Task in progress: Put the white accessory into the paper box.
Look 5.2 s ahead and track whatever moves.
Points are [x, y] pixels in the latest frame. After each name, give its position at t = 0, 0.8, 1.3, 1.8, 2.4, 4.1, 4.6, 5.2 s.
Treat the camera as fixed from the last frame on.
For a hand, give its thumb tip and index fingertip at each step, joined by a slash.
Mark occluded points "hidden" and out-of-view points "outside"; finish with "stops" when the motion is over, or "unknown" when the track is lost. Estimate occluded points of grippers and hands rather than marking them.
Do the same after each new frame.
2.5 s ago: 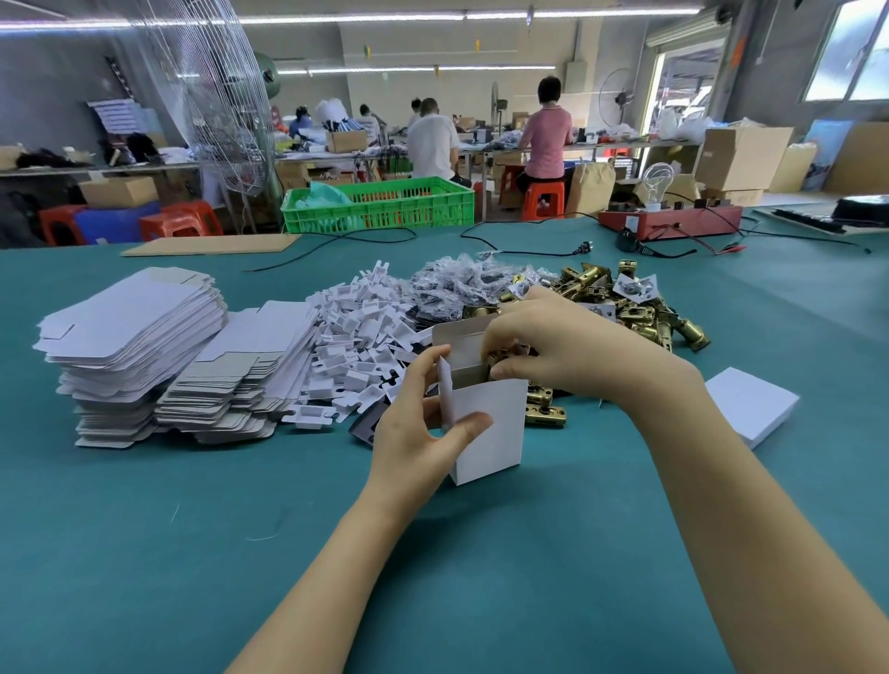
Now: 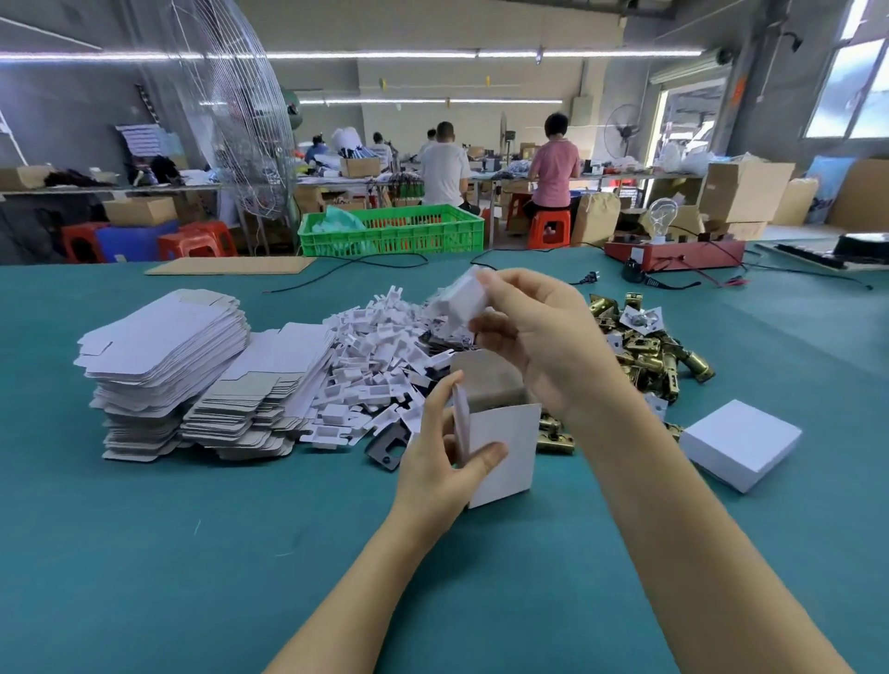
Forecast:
white plastic accessory: [463, 299] [578, 453] [597, 469] [584, 413] [524, 359] hidden hidden hidden
black strike plate: [388, 447] [388, 447] [388, 447] [388, 447] [388, 447] hidden hidden [536, 297]
right hand: [469, 279]/[463, 294] [549, 336]/[551, 346] [572, 450]/[597, 442] [584, 411]/[580, 402] [540, 353]/[537, 345] unknown

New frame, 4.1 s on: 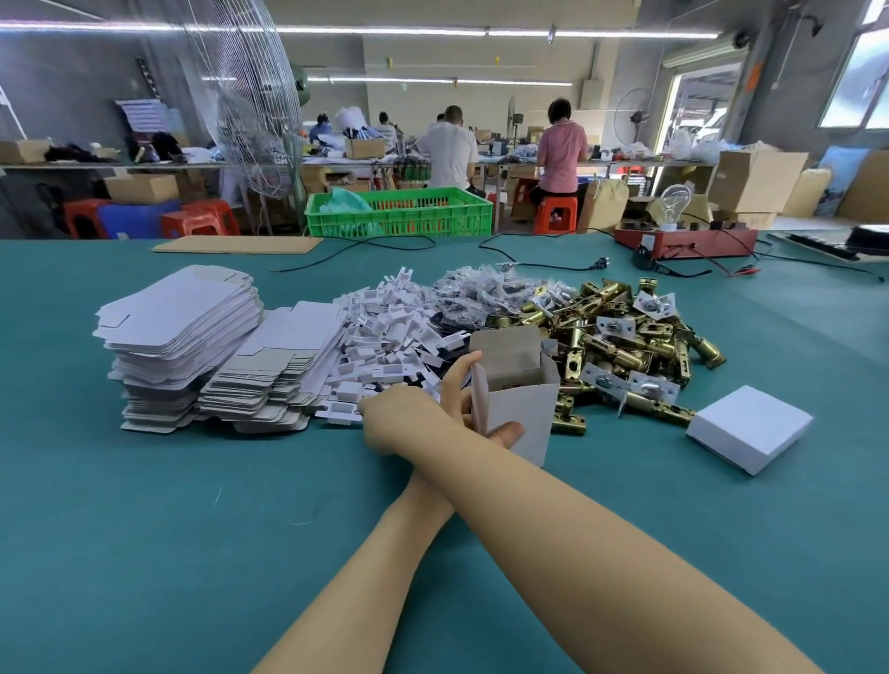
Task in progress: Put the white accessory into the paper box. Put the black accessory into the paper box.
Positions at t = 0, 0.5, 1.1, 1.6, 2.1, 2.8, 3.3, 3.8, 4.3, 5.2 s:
white paper box: hidden hidden [517, 416] [518, 419] [516, 420] [513, 418] [488, 414] [486, 410] [484, 409] [498, 417]
black strike plate: hidden hidden [559, 277] [519, 342] [504, 386] hidden hidden hidden hidden hidden
small transparent bag of screws: hidden hidden hidden hidden hidden hidden hidden hidden [501, 279] [625, 281]

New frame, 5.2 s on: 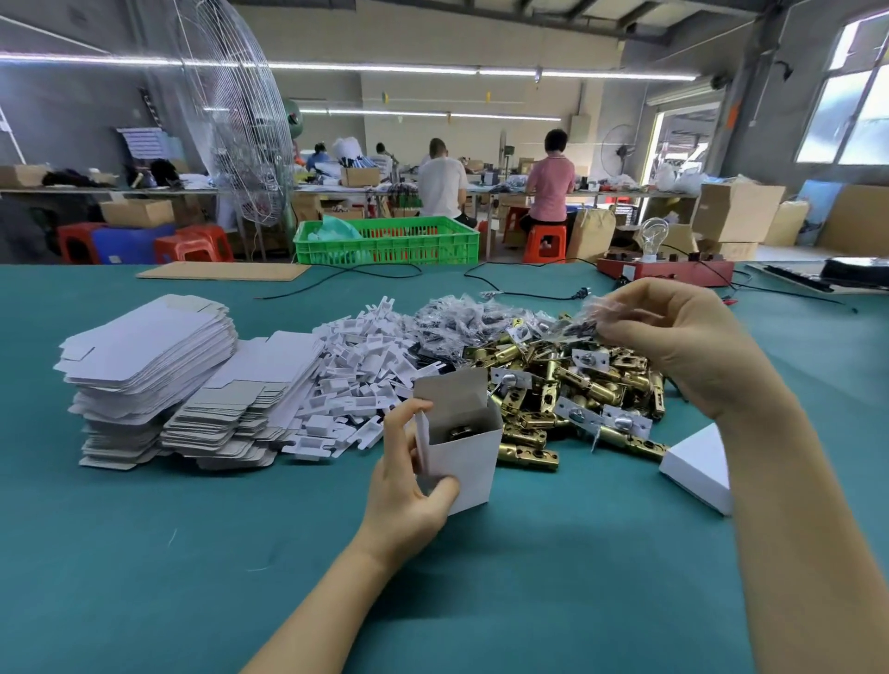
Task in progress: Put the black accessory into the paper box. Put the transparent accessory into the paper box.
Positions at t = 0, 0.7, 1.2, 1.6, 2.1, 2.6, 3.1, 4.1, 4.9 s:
small transparent bag of screws: [583, 321] [451, 407] [451, 417] [445, 418] hidden hidden hidden hidden hidden
left hand: [441, 476]/[437, 407] [434, 475]/[434, 408] [435, 474]/[436, 396] [435, 475]/[434, 392] [440, 471]/[438, 390] [438, 443]/[426, 392] [434, 442]/[441, 411] [416, 413]/[440, 401] [418, 412]/[424, 400]
right hand: [594, 332]/[598, 313] [452, 393]/[451, 387] [466, 401]/[467, 387] [458, 414]/[461, 415] [487, 361]/[480, 356] [466, 443]/[491, 412] [468, 437]/[483, 417] [485, 411]/[469, 397] [472, 407]/[467, 405]

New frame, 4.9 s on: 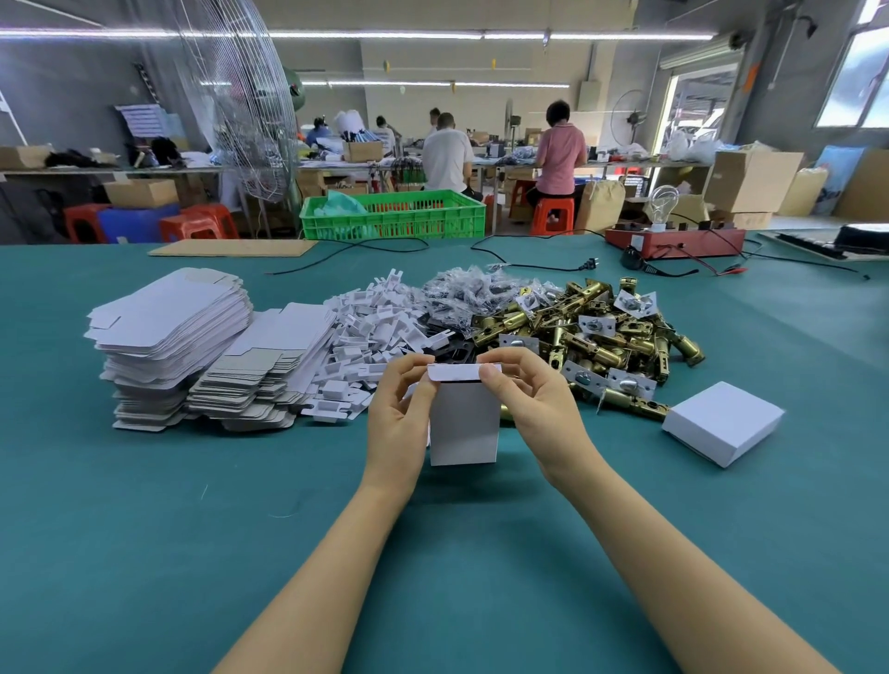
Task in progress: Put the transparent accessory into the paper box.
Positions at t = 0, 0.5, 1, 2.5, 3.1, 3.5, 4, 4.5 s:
white paper box: [464, 416] [463, 414] [464, 415] [468, 420] [470, 424] [469, 423] [462, 409] [482, 412]
left hand: [430, 373]/[437, 361] [430, 370]/[448, 359] [434, 370]/[449, 363] [443, 360]/[449, 376] [457, 382]/[457, 392] [464, 398]/[460, 392] [462, 419]/[445, 392] [439, 380]/[464, 399]
right hand: [483, 366]/[477, 364] [485, 363]/[482, 361] [484, 369]/[479, 366] [491, 369]/[482, 371] [493, 369]/[482, 370] [487, 390]/[481, 378] [474, 423]/[480, 382] [487, 397]/[484, 407]

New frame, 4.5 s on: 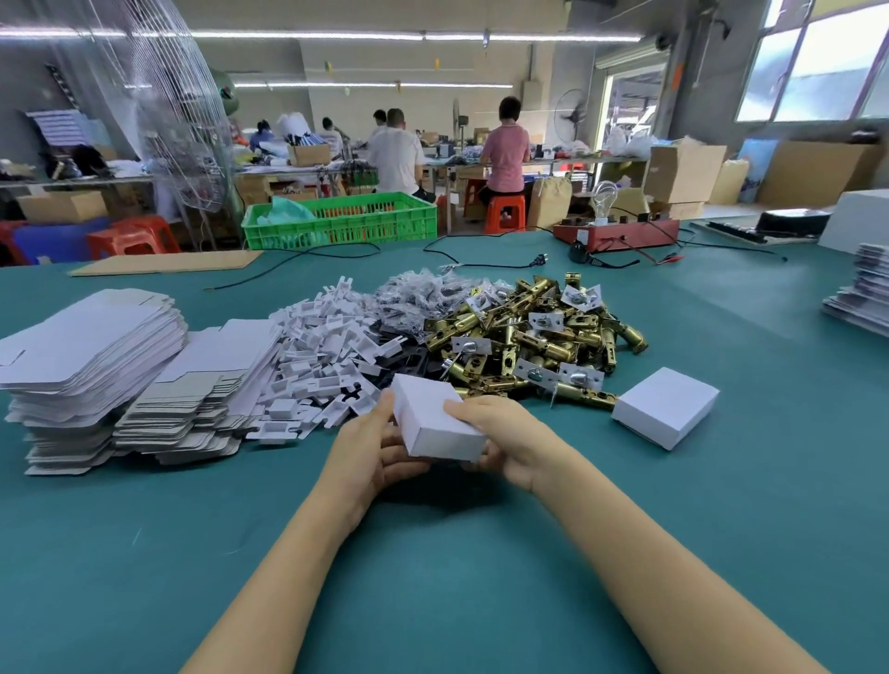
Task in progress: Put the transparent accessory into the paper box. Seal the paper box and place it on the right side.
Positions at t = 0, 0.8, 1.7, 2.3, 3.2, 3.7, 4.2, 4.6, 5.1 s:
white paper box: [436, 418] [709, 382] [735, 440] stops
white paper box blank: [219, 353] [219, 353] [219, 353] [219, 353] [219, 353] [220, 347] [401, 353] [480, 379] [475, 388]
left hand: [390, 390]/[418, 407] [417, 409]/[431, 427] [419, 411]/[431, 429] [419, 410]/[430, 430] [256, 340]/[233, 322] [233, 358]/[224, 380] [366, 392]/[374, 389] [482, 451]/[474, 420] [456, 431]/[429, 388]
right hand: [440, 403]/[439, 413] [716, 372]/[742, 392] [734, 428]/[765, 464] [624, 356]/[631, 368] [558, 366]/[556, 372] [555, 367]/[554, 374] [552, 365]/[556, 367] [491, 390]/[475, 390] [494, 371]/[486, 349]

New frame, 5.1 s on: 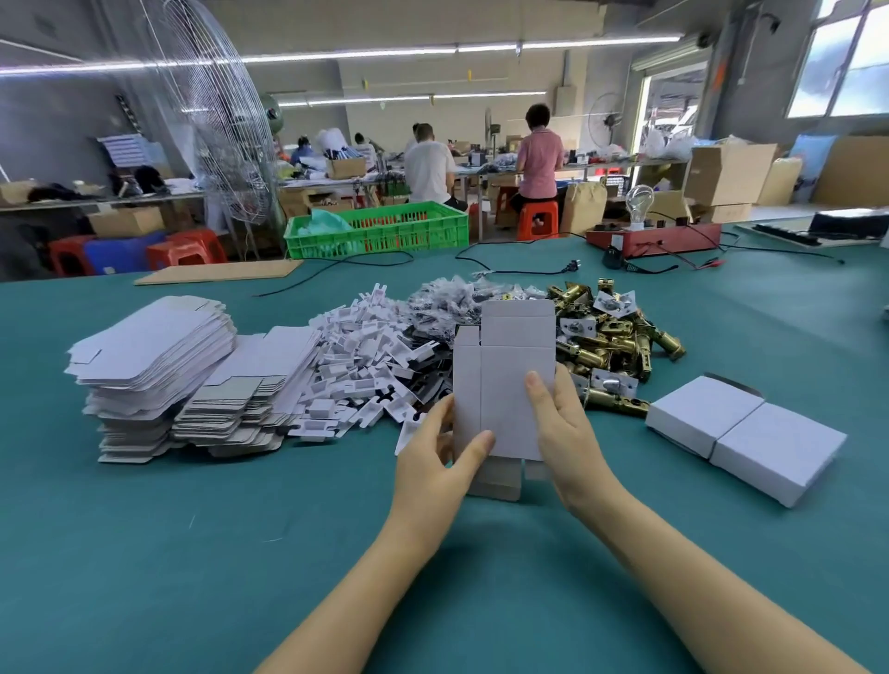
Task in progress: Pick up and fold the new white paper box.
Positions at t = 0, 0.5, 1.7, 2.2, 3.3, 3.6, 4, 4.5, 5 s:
white paper box blank: [504, 389] [494, 390] [486, 403] [480, 418] [450, 384] [465, 388] [477, 402] [471, 405] [450, 412]
left hand: [485, 433]/[460, 390] [482, 428]/[446, 389] [516, 469]/[444, 367] [490, 473]/[437, 370] [493, 421]/[432, 378] [508, 430]/[455, 387] [462, 395]/[468, 377] [457, 399]/[454, 380] [438, 394]/[443, 400]
right hand: [524, 375]/[516, 353] [528, 372]/[531, 345] [515, 373]/[483, 367] [502, 410]/[511, 357] [504, 395]/[483, 379] [483, 402]/[475, 376] [513, 374]/[500, 349] [498, 394]/[505, 351] [475, 409]/[490, 359]

